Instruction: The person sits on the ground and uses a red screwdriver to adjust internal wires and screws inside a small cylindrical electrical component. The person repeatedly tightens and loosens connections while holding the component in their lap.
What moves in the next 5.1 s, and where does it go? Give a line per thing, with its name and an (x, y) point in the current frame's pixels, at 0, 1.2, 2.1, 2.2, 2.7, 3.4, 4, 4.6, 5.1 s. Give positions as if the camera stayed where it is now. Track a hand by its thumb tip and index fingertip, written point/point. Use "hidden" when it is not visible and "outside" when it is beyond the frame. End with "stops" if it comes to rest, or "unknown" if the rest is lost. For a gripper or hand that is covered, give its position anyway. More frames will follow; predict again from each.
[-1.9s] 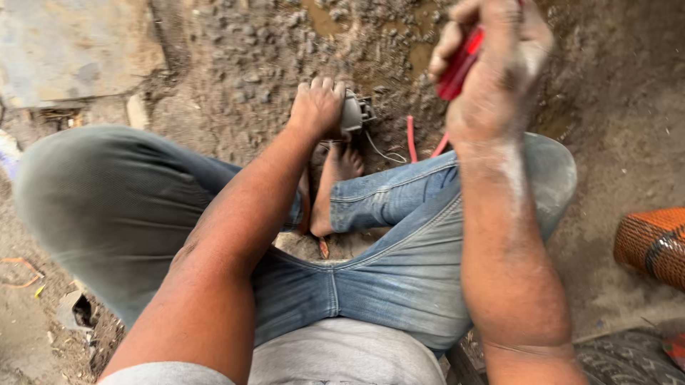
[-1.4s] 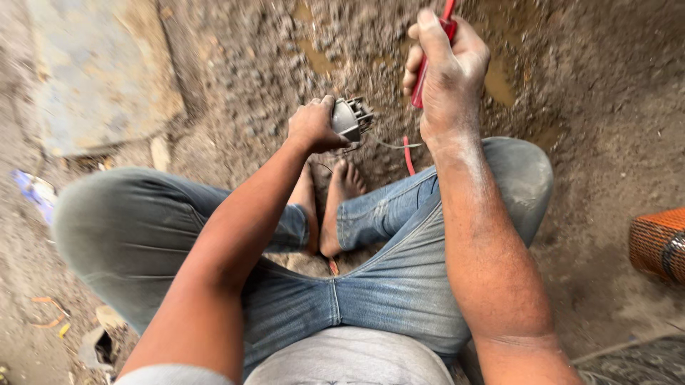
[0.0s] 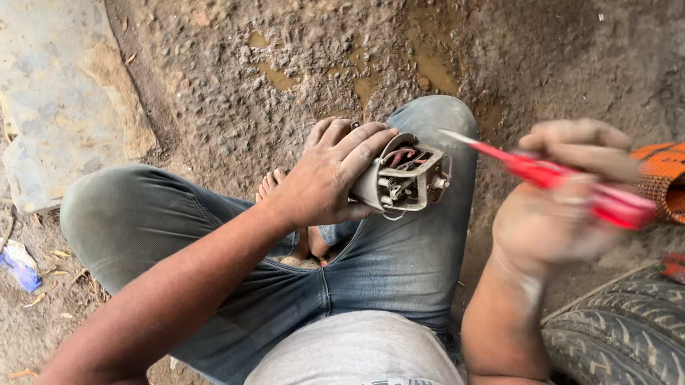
red-handled screwdriver: (541, 173) (507, 176) (512, 175) (512, 179) (520, 193) (518, 176) (503, 205) (481, 174) (450, 163)
left hand: (369, 208)/(389, 130) (376, 210)/(391, 130) (380, 208)/(393, 126) (380, 208)/(393, 126) (385, 204)/(391, 122) (383, 207)/(393, 122) (388, 213)/(392, 137) (385, 209)/(381, 123) (380, 214)/(368, 124)
right hand: (634, 216)/(581, 165) (665, 208)/(552, 190) (673, 212)/(561, 187) (679, 227)/(558, 195) outside/(555, 220) (678, 210)/(561, 188) (635, 268)/(535, 219) (622, 231)/(525, 200) (544, 220)/(516, 187)

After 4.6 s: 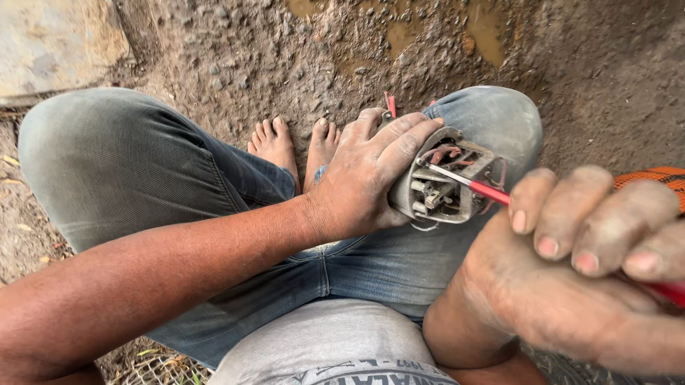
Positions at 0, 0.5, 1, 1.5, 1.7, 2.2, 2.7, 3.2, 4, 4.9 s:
red-handled screwdriver: (551, 222) (524, 208) (526, 195) (502, 299) (485, 330) outside (97, 210) (22, 216) outside (419, 245)
small cylindrical electric motor: (433, 176) (427, 175) (423, 179) (370, 240) (354, 247) (295, 243) stops
red-handled pliers: (394, 109) (394, 109) (394, 109) (394, 109) (394, 109) (394, 109) (394, 109) (416, 123) (447, 142) (516, 240)
left hand: (408, 210)/(436, 118) (402, 216)/(420, 115) (391, 220)/(413, 121) (347, 275)/(344, 203) (330, 296)/(317, 213) (348, 341)/(337, 325) (156, 240)/(123, 216) (110, 260)/(59, 175) (176, 379)/(143, 379) (476, 279)/(449, 246)
right hand: outside/(601, 274) (644, 337)/(612, 275) outside/(606, 258) outside/(540, 340) outside/(495, 354) outside/(350, 384) (453, 156)/(455, 161) (364, 186)/(374, 185) (414, 174)/(412, 167) (495, 215)/(500, 190)

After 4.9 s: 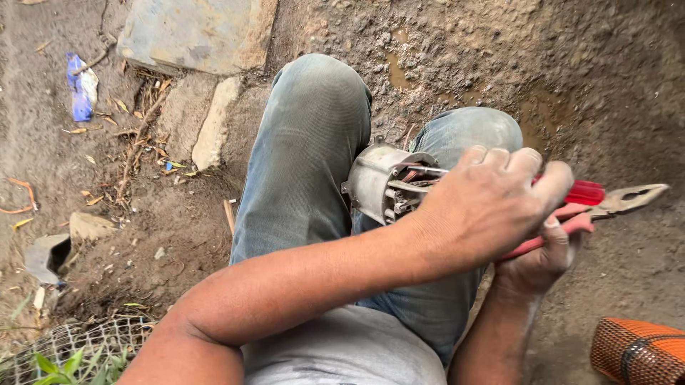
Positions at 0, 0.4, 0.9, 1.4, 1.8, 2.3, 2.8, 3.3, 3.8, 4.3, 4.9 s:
red-handled pliers: (583, 214) (574, 195) (571, 184) (568, 177) (559, 164) (553, 167) (570, 170) (630, 220) (662, 251) (595, 221) (575, 205)
left hand: (559, 213)/(540, 187) (556, 215)/(546, 190) (559, 218)/(545, 192) (563, 219)/(553, 190) (573, 214)/(553, 187) (561, 206)/(549, 192) (562, 196)/(555, 183) (558, 200)/(547, 186) (557, 190)/(551, 179) (577, 215)/(556, 185) (564, 219)/(559, 195)
right hand: (553, 221)/(559, 204) (551, 222)/(548, 181) (568, 218)/(539, 190) (569, 216)/(542, 184) (568, 213)/(538, 180) (558, 217)/(551, 187) (576, 219)/(570, 190) (614, 234)/(645, 205) outside/(680, 236) (564, 230)/(586, 210) (551, 219)/(568, 188)

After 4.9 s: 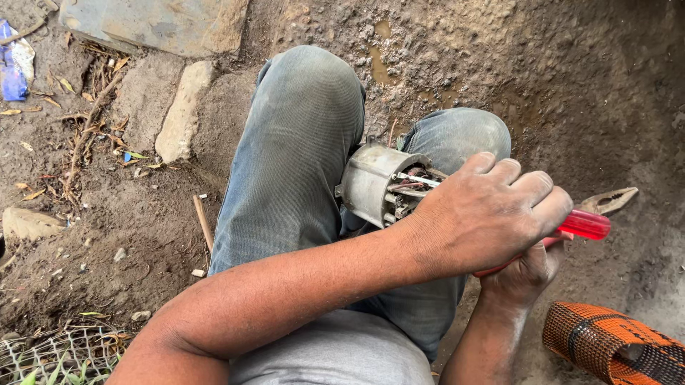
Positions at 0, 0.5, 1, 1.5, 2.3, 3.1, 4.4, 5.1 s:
red-handled screwdriver: (512, 203) (510, 201) (508, 201) (506, 198) (490, 182) (505, 192) (506, 181) (506, 167)
red-handled pliers: (564, 225) (561, 224) (561, 226) (561, 225) (544, 223) (546, 231) (543, 228) (633, 246)
left hand: (546, 232)/(543, 209) (545, 229)/(542, 209) (548, 231)/(543, 208) (552, 231)/(538, 204) (539, 207)/(523, 186) (543, 218)/(535, 193) (547, 213)/(537, 182) (539, 171)/(536, 165)
right hand: (529, 227)/(542, 198) (529, 225)/(543, 194) (531, 224)/(542, 197) (529, 226)/(540, 197) (541, 237)/(547, 226) (510, 232)/(517, 212) (505, 231)/(517, 219) (647, 222)/(656, 214)

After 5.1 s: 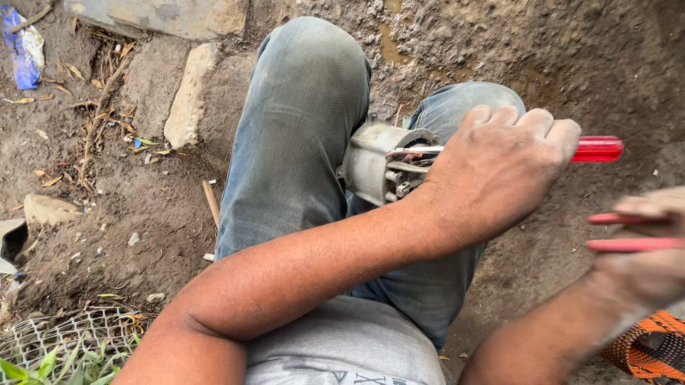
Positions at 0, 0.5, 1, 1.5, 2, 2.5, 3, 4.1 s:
red-handled screwdriver: (516, 150) (520, 155) (517, 148) (519, 147) (517, 154) (526, 163) (524, 163) (508, 186)
small cylindrical electric motor: (387, 164) (387, 164) (387, 164) (387, 164) (387, 164) (387, 164) (387, 164) (423, 169)
red-handled pliers: (653, 232) (576, 193) (579, 189) (644, 224) (582, 186) (577, 191) hidden hidden
left hand: (551, 153)/(548, 147) (572, 179)/(553, 151) (566, 166)/(550, 146) (556, 150)/(551, 141) (562, 167)/(556, 144) (572, 192)/(590, 136) (566, 169)/(569, 151) (380, 207)/(399, 90)
right hand: (669, 206)/(680, 198) (536, 200)/(551, 180) (532, 197)/(543, 192) (638, 198)/(643, 196) (541, 198)/(557, 192) (527, 202)/(555, 165) (496, 186)/(498, 170) outside/(617, 211)

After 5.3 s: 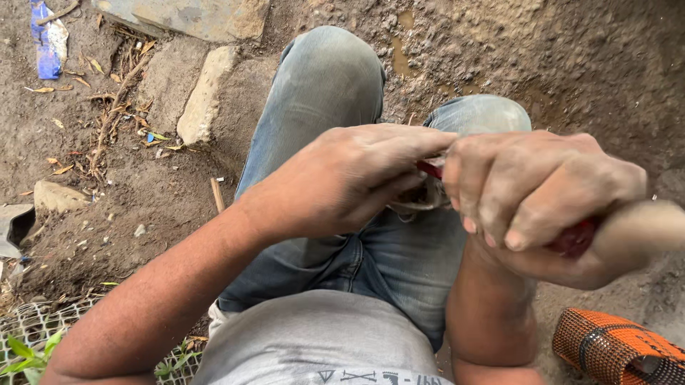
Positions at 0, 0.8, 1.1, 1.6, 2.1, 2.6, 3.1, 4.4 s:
red-handled screwdriver: (487, 200) (506, 175) (512, 174) (512, 175) (522, 171) (512, 164) (512, 170) (436, 148)
small cylindrical electric motor: (421, 190) (421, 190) (421, 190) (421, 190) (421, 190) (421, 190) (413, 174) hidden
left hand: (415, 184)/(441, 144) (450, 182)/(457, 151) (444, 177)/(450, 149) (442, 175)/(444, 153) (447, 180)/(449, 154) (454, 169)/(447, 143) (392, 161)/(402, 145) (414, 89)/(408, 83)
right hand: (679, 230)/(529, 225) (678, 189)/(551, 182) (655, 194)/(543, 183) (659, 189)/(544, 175) (680, 194)/(546, 177) outside/(547, 166) outside/(573, 160) (428, 129)/(469, 92)

